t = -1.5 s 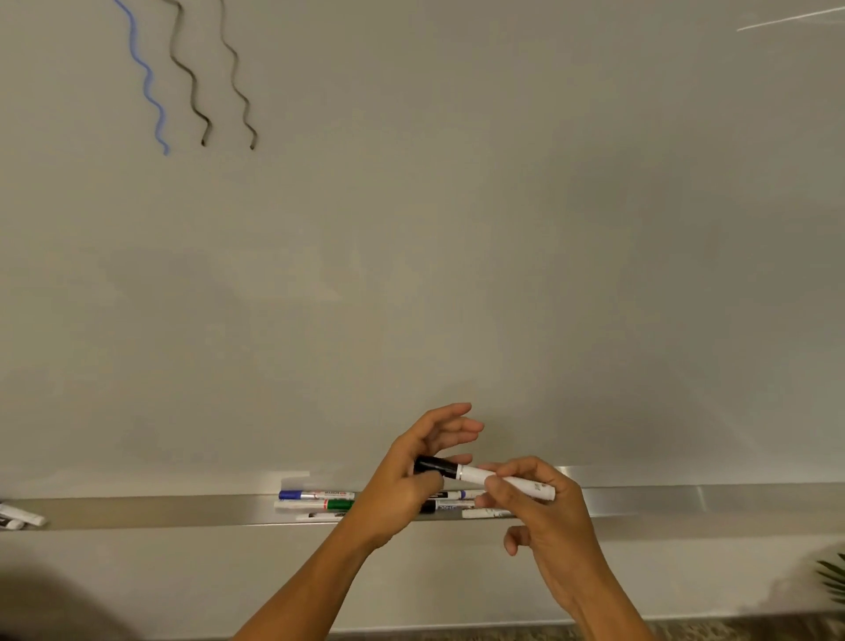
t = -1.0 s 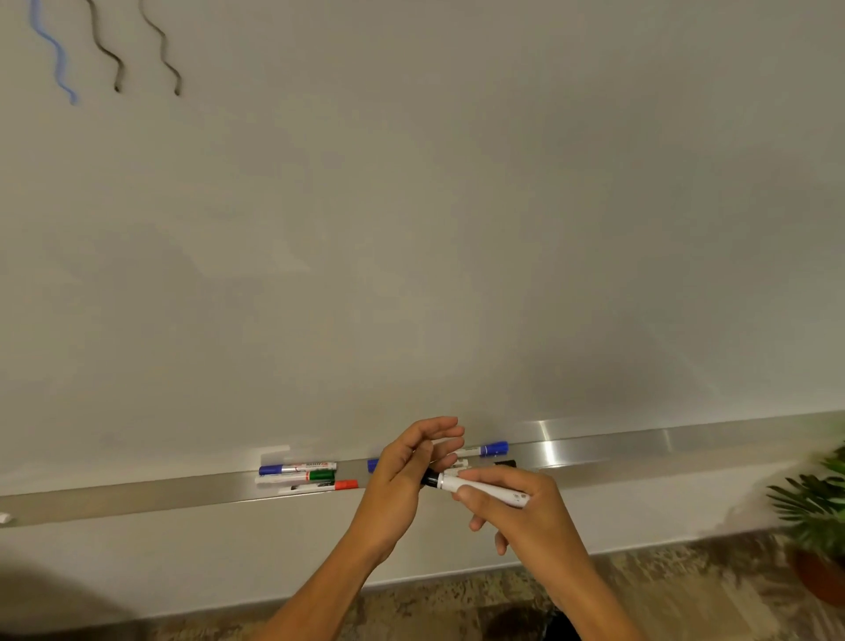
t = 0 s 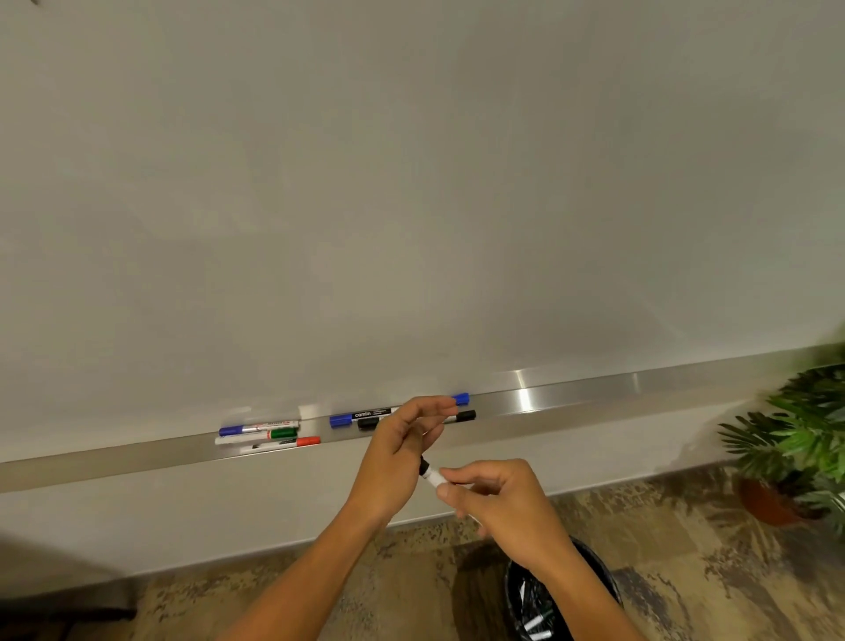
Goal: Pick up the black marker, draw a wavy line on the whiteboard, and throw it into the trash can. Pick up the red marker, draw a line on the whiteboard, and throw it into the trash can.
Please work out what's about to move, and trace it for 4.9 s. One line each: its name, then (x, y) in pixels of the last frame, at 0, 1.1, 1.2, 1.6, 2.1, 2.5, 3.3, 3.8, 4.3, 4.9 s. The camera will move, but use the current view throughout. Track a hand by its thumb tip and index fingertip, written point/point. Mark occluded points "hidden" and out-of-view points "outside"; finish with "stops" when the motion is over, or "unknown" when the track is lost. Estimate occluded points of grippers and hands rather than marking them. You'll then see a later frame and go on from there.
white marker with black cap: (445, 488) (612, 557) (612, 562) (618, 596) (627, 625) (616, 601) hidden hidden hidden hidden
left hand: (421, 433)/(455, 408) (536, 515)/(541, 515) (543, 525)/(546, 525) (553, 551)/(561, 550) (558, 562)/(558, 562) (553, 561)/(555, 560) (523, 538)/(528, 536) (423, 461)/(429, 458) (315, 439)/(324, 435) (253, 458)/(261, 451)
right hand: (444, 487)/(440, 465) (606, 547)/(597, 547) (609, 552)/(602, 551) (618, 588)/(615, 591) (620, 620)/(621, 631) (614, 601)/(616, 600) (559, 560)/(556, 558) (442, 463)/(438, 455) (316, 424)/(312, 417) (284, 451)/(282, 443)

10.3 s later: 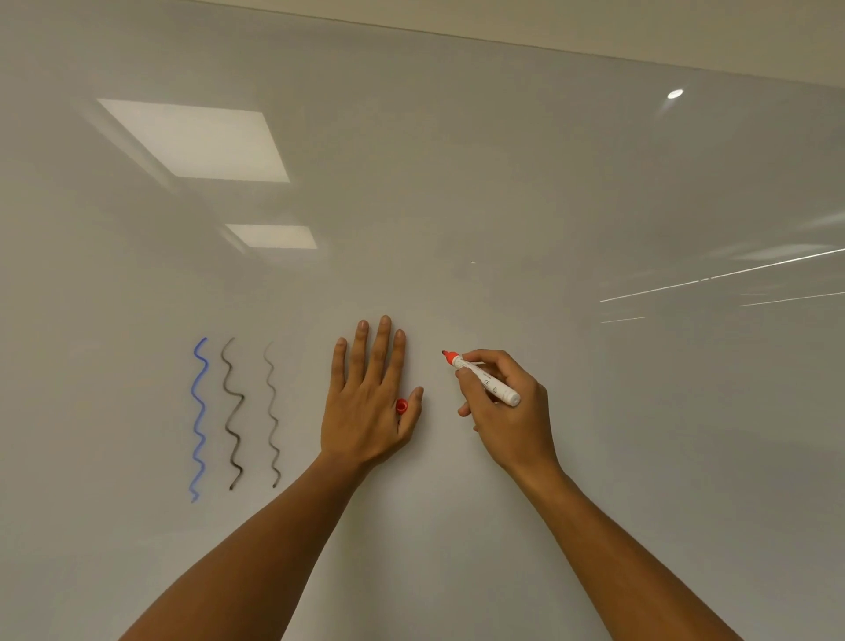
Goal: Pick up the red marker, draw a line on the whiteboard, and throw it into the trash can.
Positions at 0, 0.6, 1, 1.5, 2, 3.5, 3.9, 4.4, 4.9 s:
white marker with red cap: (481, 377) (475, 361) (475, 416) (468, 468) (474, 509) outside outside outside outside
left hand: (417, 388)/(393, 331) (414, 388)/(393, 333) (414, 389)/(393, 332) (414, 390)/(393, 334) (414, 397)/(396, 338) outside outside outside outside
right hand: (465, 373)/(464, 363) (460, 357)/(464, 345) (458, 411)/(462, 398) (456, 456)/(458, 445) (459, 501)/(460, 503) outside outside outside outside

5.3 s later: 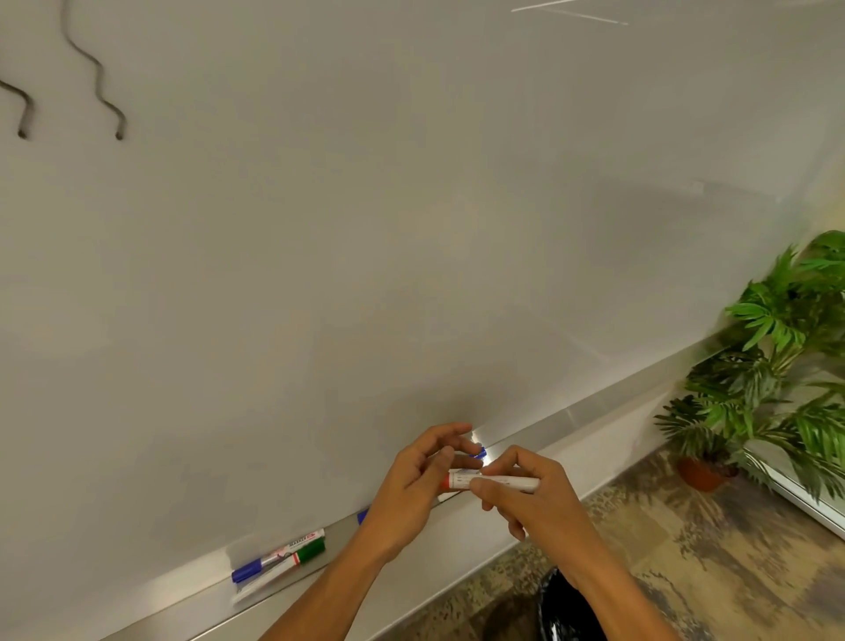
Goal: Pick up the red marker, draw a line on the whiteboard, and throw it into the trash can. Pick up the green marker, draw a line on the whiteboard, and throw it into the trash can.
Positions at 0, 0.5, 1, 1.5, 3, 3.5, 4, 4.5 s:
white marker with red cap: (481, 481) (487, 479) (527, 453) (584, 455) (646, 585) (616, 590) hidden hidden
left hand: (445, 447)/(470, 430) (446, 455)/(485, 444) (489, 433)/(528, 421) (546, 434)/(580, 416) (567, 519)/(577, 513) (561, 526)/(572, 515) (556, 534)/(559, 518) (492, 544)/(494, 526)
right hand: (471, 483)/(481, 480) (472, 477)/(486, 478) (523, 445)/(525, 443) (594, 448)/(588, 467) (643, 592)/(661, 596) (649, 594)/(665, 596) (594, 548)/(591, 556) (522, 528)/(511, 525)

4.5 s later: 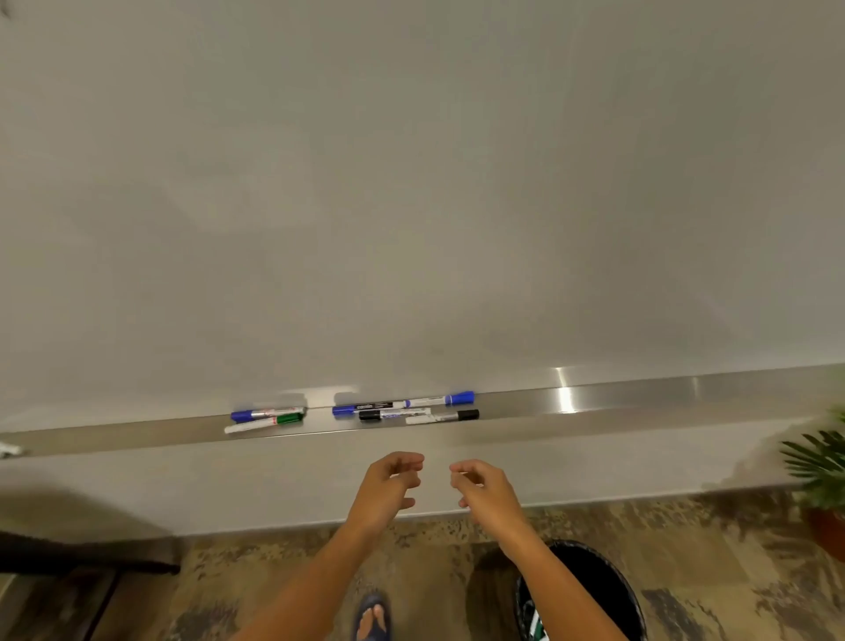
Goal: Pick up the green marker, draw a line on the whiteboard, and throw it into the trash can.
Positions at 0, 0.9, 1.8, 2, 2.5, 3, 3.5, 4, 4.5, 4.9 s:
white marker with green cap: (264, 423) (264, 423) (278, 417) (279, 396) (301, 344) (316, 309) (307, 109) outside outside outside
left hand: (414, 473)/(424, 459) (248, 421)/(257, 416) (236, 428)/(245, 422) (255, 409)/(265, 407) (287, 368)/(292, 377) (290, 331)/(310, 345) (254, 253)/(214, 292) outside outside outside
right hand: (455, 474)/(449, 467) (271, 428)/(272, 408) (291, 429)/(282, 407) (275, 408)/(271, 398) (276, 347)/(270, 344) (301, 300)/(297, 315) (267, 111)/(282, 133) outside outside outside

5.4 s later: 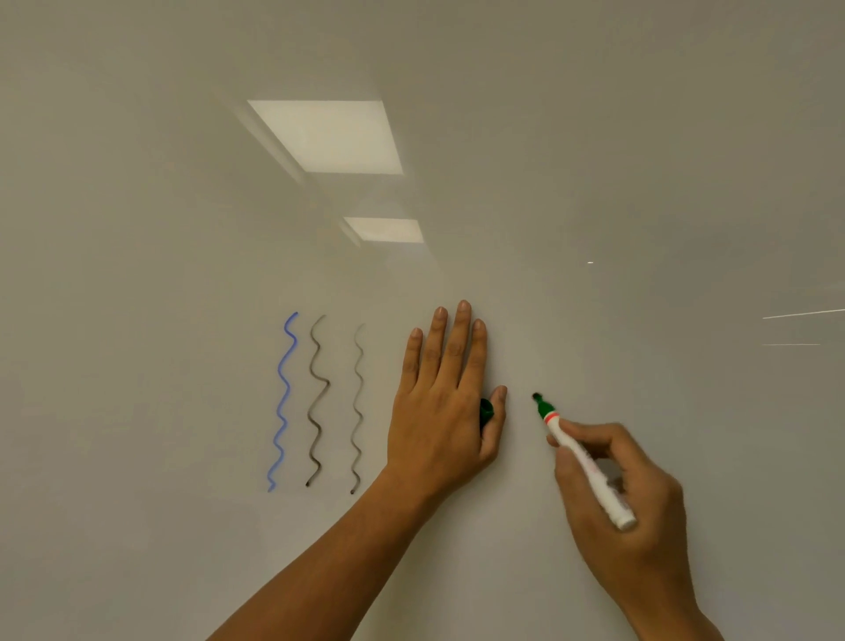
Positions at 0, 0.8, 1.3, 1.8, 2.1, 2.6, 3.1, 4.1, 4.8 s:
white marker with green cap: (584, 460) (597, 572) outside outside outside outside outside outside outside
left hand: (496, 387)/(469, 319) (494, 385)/(470, 323) (498, 406)/(473, 338) (486, 555)/(488, 469) outside outside outside outside outside
right hand: (563, 452)/(560, 424) (569, 560)/(563, 537) outside outside outside outside outside outside outside

